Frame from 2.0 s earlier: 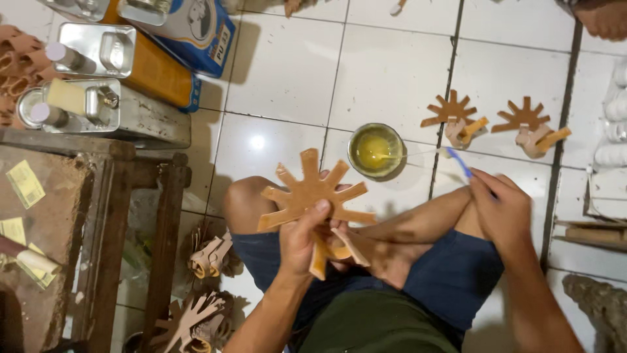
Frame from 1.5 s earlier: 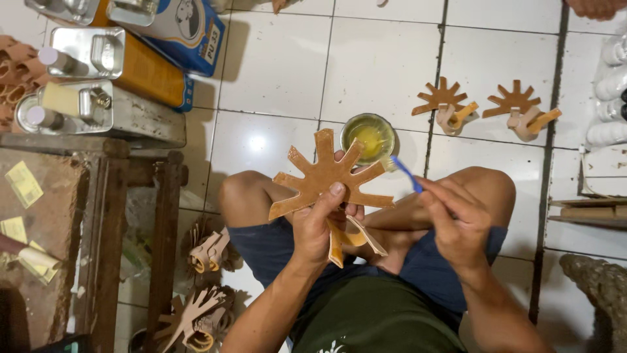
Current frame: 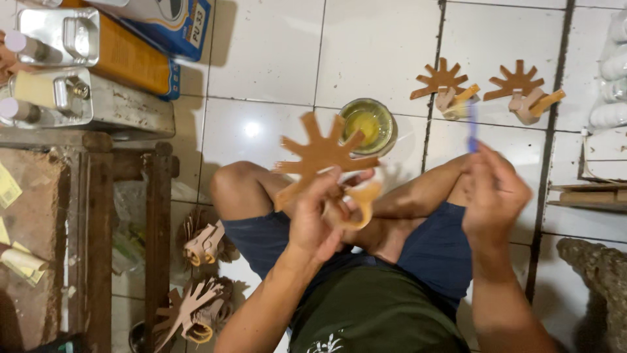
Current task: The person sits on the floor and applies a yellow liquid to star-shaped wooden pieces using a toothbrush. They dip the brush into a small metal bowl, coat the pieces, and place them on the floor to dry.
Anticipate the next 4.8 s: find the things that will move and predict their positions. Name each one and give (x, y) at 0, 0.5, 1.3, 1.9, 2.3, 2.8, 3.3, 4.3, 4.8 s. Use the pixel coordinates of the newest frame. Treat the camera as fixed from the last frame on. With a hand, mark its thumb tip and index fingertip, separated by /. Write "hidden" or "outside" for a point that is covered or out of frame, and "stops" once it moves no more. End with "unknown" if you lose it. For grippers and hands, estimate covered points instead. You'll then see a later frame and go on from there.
blue toothbrush: (472, 135) (433, 168) (411, 192) (417, 177) (438, 140) (402, 121) (513, 172) (408, 132) (398, 146)
small metal bowl: (366, 126) (366, 126) (366, 126) (366, 126) (366, 126) (366, 126) (366, 126) (366, 126) (341, 152)
brown star-shaped piece with strap: (324, 163) (319, 168) (298, 160) (295, 159) (293, 150) (324, 121) (375, 80) stops
left hand: (334, 177)/(352, 171) (332, 182)/(338, 175) (342, 184)/(327, 178) (347, 179)/(332, 175) (315, 165)/(314, 158) (311, 134)/(324, 128) (378, 117)/(386, 122) (314, 126)/(297, 122) (342, 148)/(310, 148)
right hand: (473, 159)/(471, 144) (444, 187)/(438, 172) (430, 205)/(423, 188) (428, 192)/(422, 177) (423, 149)/(422, 143) (396, 122)/(397, 107) (493, 165)/(494, 150) (399, 137)/(400, 120) (380, 139)/(385, 125)

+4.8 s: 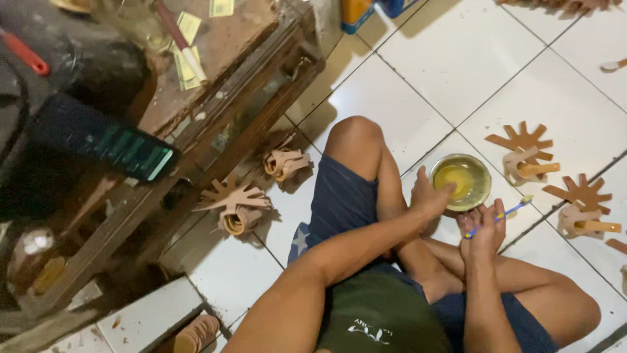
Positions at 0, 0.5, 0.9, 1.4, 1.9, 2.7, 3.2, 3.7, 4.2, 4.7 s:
blue toothbrush: (500, 217) (524, 229) (522, 232) (443, 205) (496, 225) (509, 244) (457, 183) (596, 247) (525, 241) (531, 231)
brown star-shaped piece with strap: (285, 163) (289, 163) (292, 167) (394, 167) (440, 208) (443, 282) (404, 225) (415, 223) (449, 265) (449, 268)
left hand: (456, 180)/(422, 159) (278, 154)/(277, 152) (279, 162)/(281, 153) (389, 188)/(400, 168) (428, 204)/(446, 188) (459, 234)/(467, 231) (402, 188)/(407, 182) (423, 180)/(428, 175) (482, 212)/(490, 206) (480, 220)/(489, 210)
right hand: (493, 199)/(502, 191) (504, 215)/(508, 206) (504, 222)/(503, 214) (424, 205)/(417, 205) (471, 215)/(466, 208) (468, 234)/(474, 228) (462, 197)/(463, 194) (589, 269)/(597, 256) (528, 255)/(537, 237) (540, 257)/(550, 239)

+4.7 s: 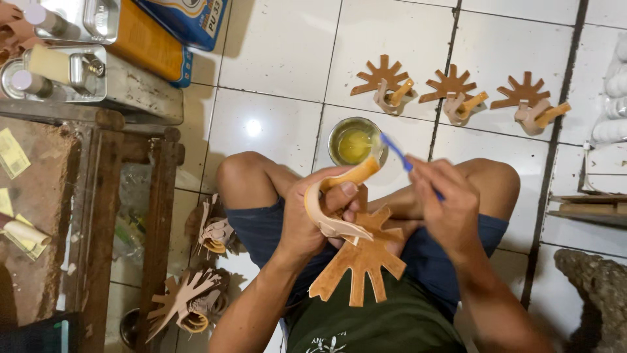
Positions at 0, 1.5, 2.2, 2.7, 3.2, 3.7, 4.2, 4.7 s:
blue toothbrush: (404, 161) (437, 156) (414, 172) (424, 193) (447, 161) (447, 166) (411, 185) (410, 185)
brown star-shaped piece with strap: (357, 244) (359, 212) (361, 217) (357, 211) (357, 209) (379, 196) (360, 215) (352, 216)
left hand: (350, 188)/(357, 172) (352, 228)/(363, 196) (359, 232)/(371, 202) (353, 216)/(363, 199) (349, 215)/(358, 200) (326, 200)/(341, 172) (367, 221)/(368, 202) (360, 222)/(365, 187)
right hand: (424, 177)/(420, 158) (450, 175)/(445, 159) (442, 184)/(435, 164) (438, 196)/(432, 181) (462, 178)/(457, 160) (425, 188)/(426, 184) (414, 198)/(407, 177) (426, 194)/(418, 181)

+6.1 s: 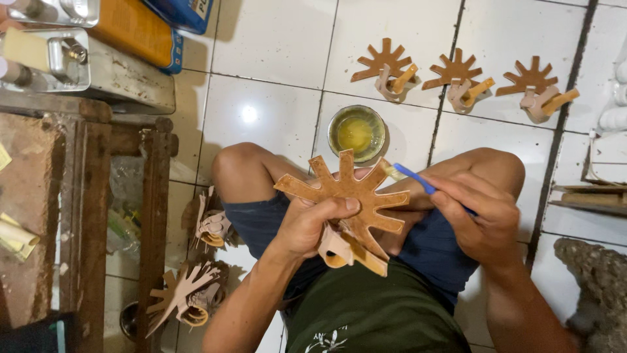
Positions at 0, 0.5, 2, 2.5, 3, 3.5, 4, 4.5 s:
blue toothbrush: (424, 184) (466, 142) (422, 181) (418, 174) (420, 179) (420, 163) (363, 136) (469, 135)
brown star-shaped piece with strap: (347, 204) (343, 198) (339, 181) (338, 184) (325, 157) (323, 151) (273, 167) (281, 147)
left hand: (350, 203)/(363, 175) (344, 197)/(357, 165) (327, 174)/(329, 148) (325, 178)/(339, 153) (331, 163)/(359, 167) (325, 156)/(352, 162) (302, 178)/(301, 154) (328, 159)/(314, 143)
right hand: (437, 187)/(431, 169) (477, 165)/(470, 147) (435, 196)/(430, 178) (437, 183)/(432, 165) (430, 191)/(428, 173) (432, 179)/(427, 160) (371, 144)/(369, 138) (475, 159)/(471, 150)

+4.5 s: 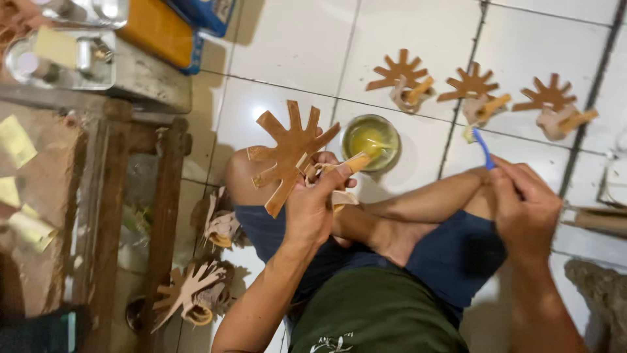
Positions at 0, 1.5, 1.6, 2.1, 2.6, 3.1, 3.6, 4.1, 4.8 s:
blue toothbrush: (485, 152) (453, 161) (452, 160) (445, 160) (402, 147) (399, 136) (373, 139) (374, 163) (446, 160)
brown star-shaped piece with strap: (296, 155) (313, 56) (321, 64) (331, 69) stops
brown star-shaped piece with strap: (220, 224) (220, 224) (220, 224) (220, 224) (220, 224) (224, 224) (223, 218) (316, 154) (360, 238)
left hand: (342, 169)/(329, 152) (286, 65)/(311, 65) (289, 78)/(313, 80) (326, 90)/(332, 94) (302, 133)/(300, 123) (232, 229)/(222, 218) (209, 216)/(195, 206) (305, 189)/(295, 171) (347, 185)/(356, 171)
right hand: (490, 176)/(485, 167) (460, 172)/(460, 162) (457, 169)/(457, 160) (450, 168)/(450, 159) (409, 156)/(408, 148) (388, 131)/(386, 125) (359, 147)/(354, 134) (346, 192)/(345, 182) (429, 181)/(414, 160)

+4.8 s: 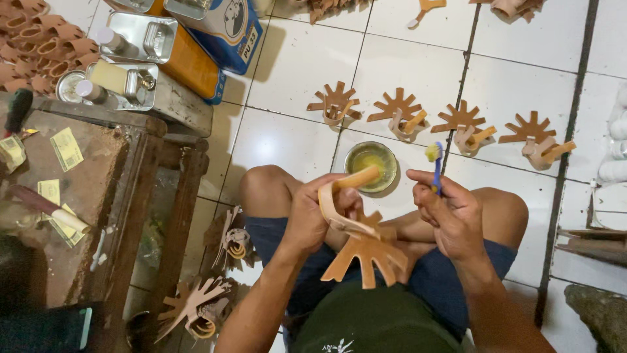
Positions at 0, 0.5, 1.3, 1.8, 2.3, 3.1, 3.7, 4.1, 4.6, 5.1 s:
blue toothbrush: (437, 173) (414, 190) (453, 170) (428, 194) (432, 200) (420, 204) (420, 202) (436, 204) (430, 193) (430, 208)
brown star-shaped piece with strap: (362, 240) (376, 261) (311, 220) (384, 247) (381, 250) (382, 235) (384, 235) (376, 222) (374, 226) (370, 218)
left hand: (351, 191)/(359, 181) (367, 213)/(375, 205) (288, 186)/(292, 183) (376, 194)/(383, 180) (376, 194)/(383, 181) (370, 224)/(386, 209) (372, 225)/(389, 212) (370, 243)/(388, 209) (372, 234)/(386, 213) (369, 235)/(380, 208)
right hand: (423, 191)/(409, 174) (390, 200)/(391, 194) (460, 178)/(457, 168) (437, 204)/(436, 185) (438, 206)/(435, 188) (434, 213)/(426, 196) (438, 210)/(430, 195) (448, 212)/(443, 195) (443, 205)/(436, 190) (446, 215)/(439, 201)

